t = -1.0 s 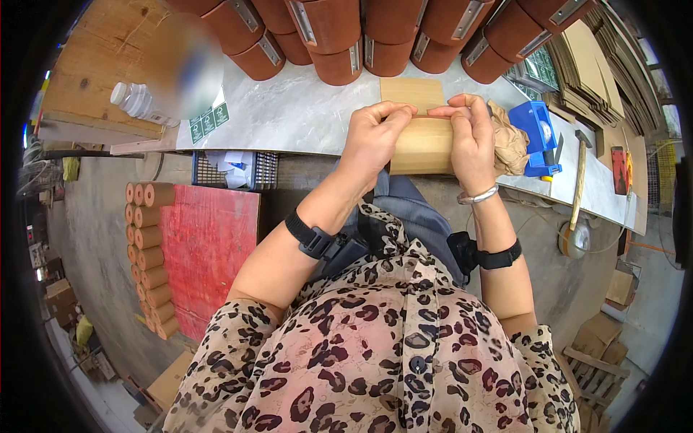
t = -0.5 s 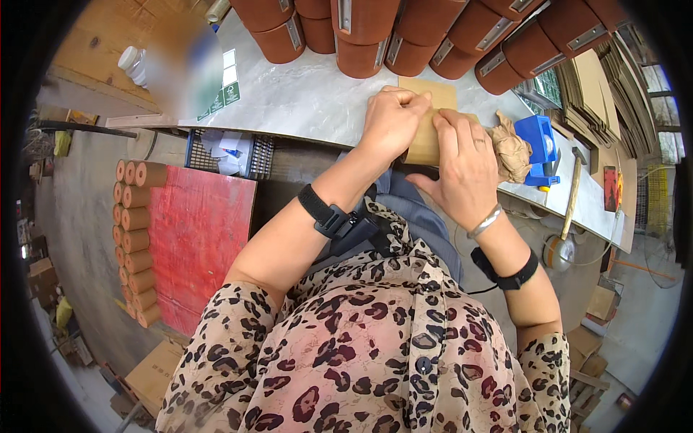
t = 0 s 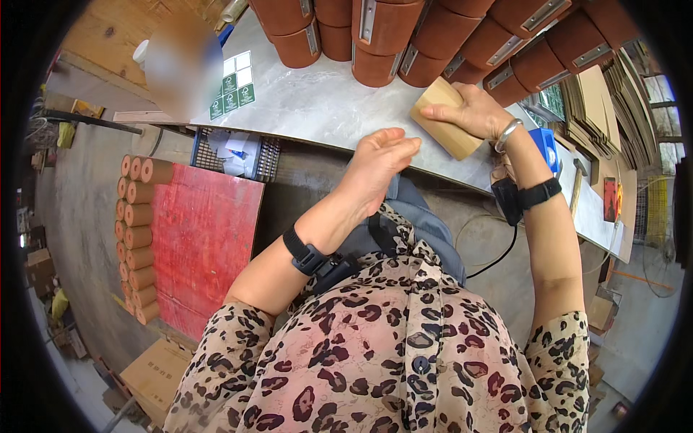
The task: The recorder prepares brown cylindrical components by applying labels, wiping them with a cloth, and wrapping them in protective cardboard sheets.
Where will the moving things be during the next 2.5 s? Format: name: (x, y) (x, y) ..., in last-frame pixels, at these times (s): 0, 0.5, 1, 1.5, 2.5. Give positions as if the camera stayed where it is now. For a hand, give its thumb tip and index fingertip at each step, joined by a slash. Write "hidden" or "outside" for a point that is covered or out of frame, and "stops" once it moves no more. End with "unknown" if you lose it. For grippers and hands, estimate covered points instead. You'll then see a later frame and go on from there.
brown cylinder wrapped in cardboard sheet: (448, 118) (444, 155) (448, 128) stops
left hand: (411, 134)/(406, 131) (462, 164)/(446, 137) (452, 166)/(438, 101) (451, 163)/(438, 99) (427, 138)/(453, 108)
right hand: (423, 113)/(442, 105) (454, 136)/(437, 125) (426, 152)/(453, 106) (425, 156)/(458, 105) (448, 138)/(462, 112)

